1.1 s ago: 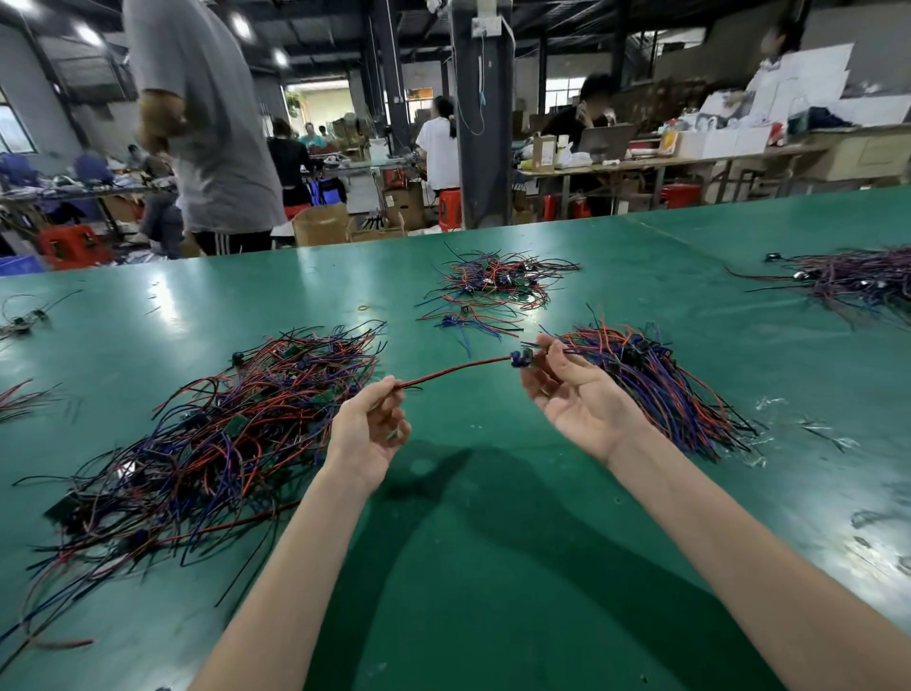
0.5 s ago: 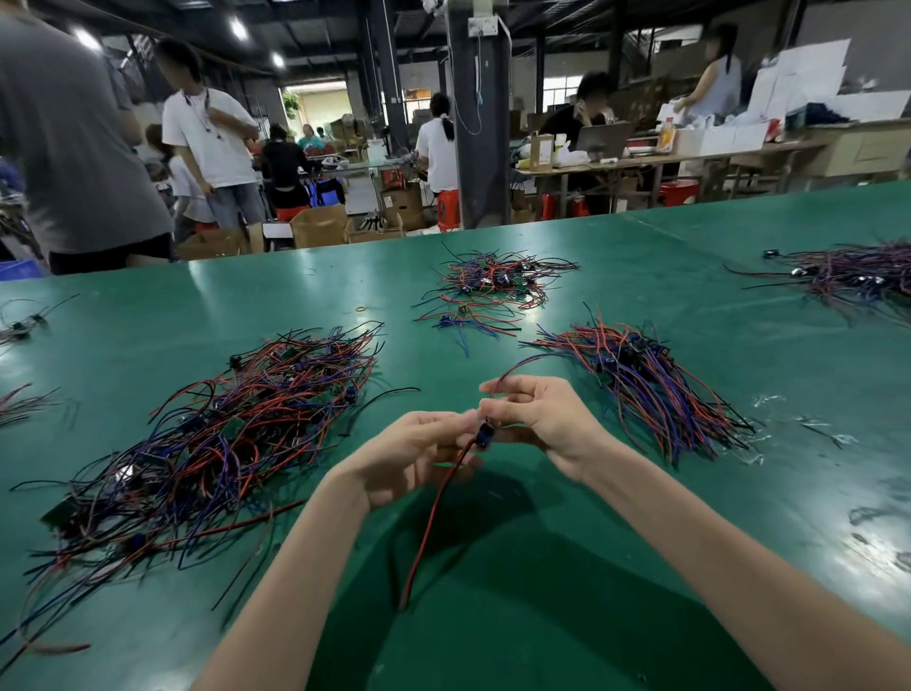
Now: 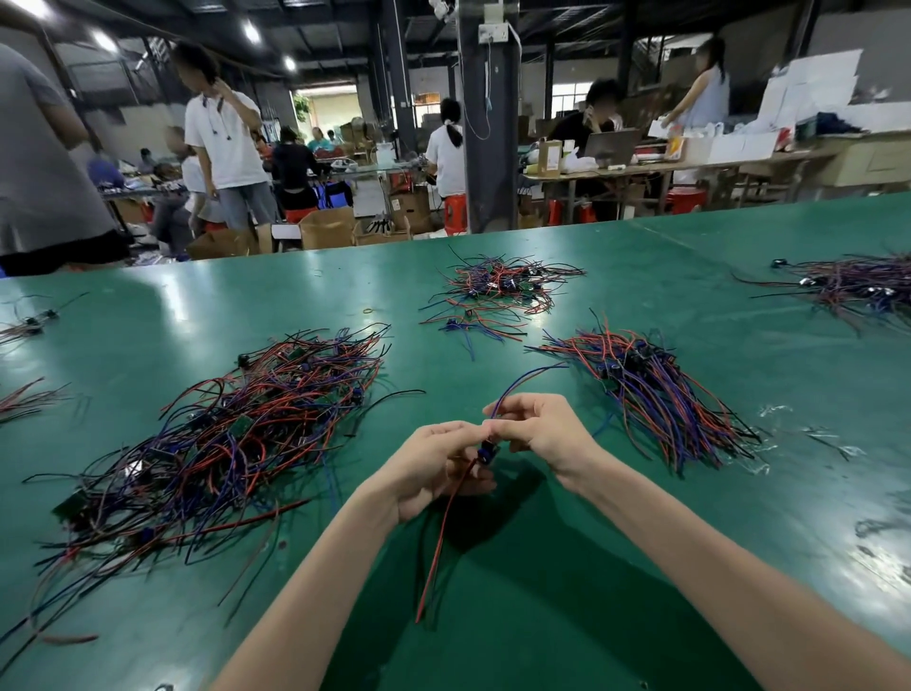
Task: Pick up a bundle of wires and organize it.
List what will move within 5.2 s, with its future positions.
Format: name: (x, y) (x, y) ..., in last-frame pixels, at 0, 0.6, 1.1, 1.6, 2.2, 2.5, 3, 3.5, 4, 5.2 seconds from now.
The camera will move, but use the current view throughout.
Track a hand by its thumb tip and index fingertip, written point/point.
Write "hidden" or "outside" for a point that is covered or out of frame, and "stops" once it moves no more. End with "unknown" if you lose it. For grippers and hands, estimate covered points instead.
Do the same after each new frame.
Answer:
small circuit board with red, black and blue wires: (487, 452) (486, 455) (480, 458) (482, 466) (485, 462) (481, 450) (485, 467) (489, 472) (479, 455) (502, 481)
left hand: (492, 435)/(498, 441) (490, 440)/(497, 443) (487, 442)/(498, 444) (489, 452)/(489, 458) (492, 447)/(493, 459) (486, 433)/(490, 442) (492, 454)/(492, 463) (496, 457)/(497, 467) (481, 441)/(489, 446) (507, 466)/(513, 479)
right hand: (480, 429)/(485, 416) (478, 427)/(477, 427) (471, 427)/(481, 434) (509, 390)/(516, 398) (542, 364)/(544, 379) (492, 388)/(497, 412) (492, 400)/(508, 415) (527, 379)/(538, 395) (464, 422)/(477, 436) (534, 378)/(545, 391)

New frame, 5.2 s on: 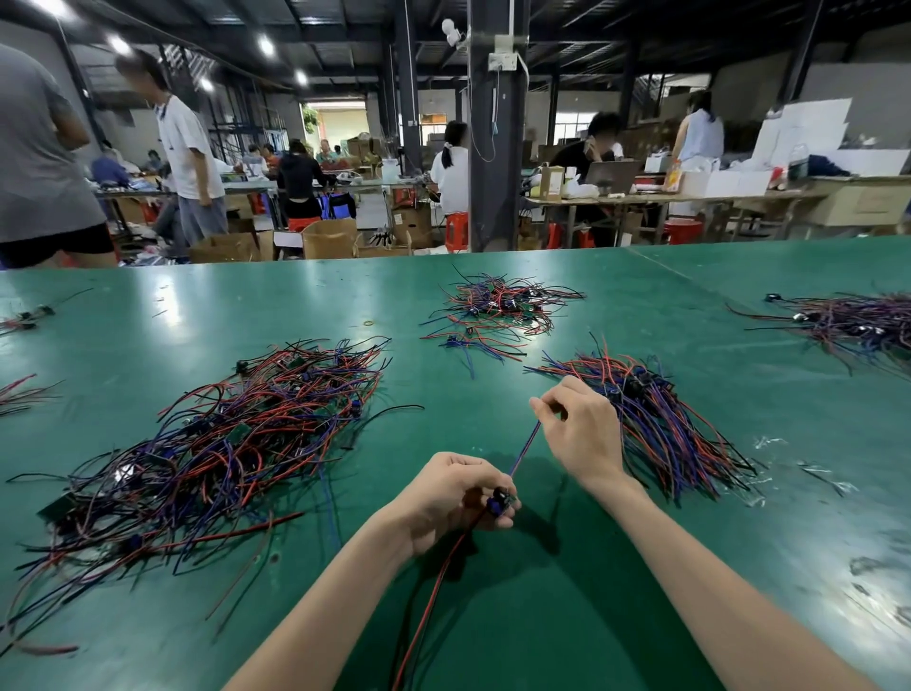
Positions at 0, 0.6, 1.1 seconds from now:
small circuit board with red, black and blue wires: (500, 502) (457, 447) (520, 375)
left hand: (505, 487)/(512, 500) (450, 425)/(459, 426) (452, 425)/(457, 408)
right hand: (534, 399)/(545, 413) (440, 466)/(453, 485) (506, 400)/(513, 412)

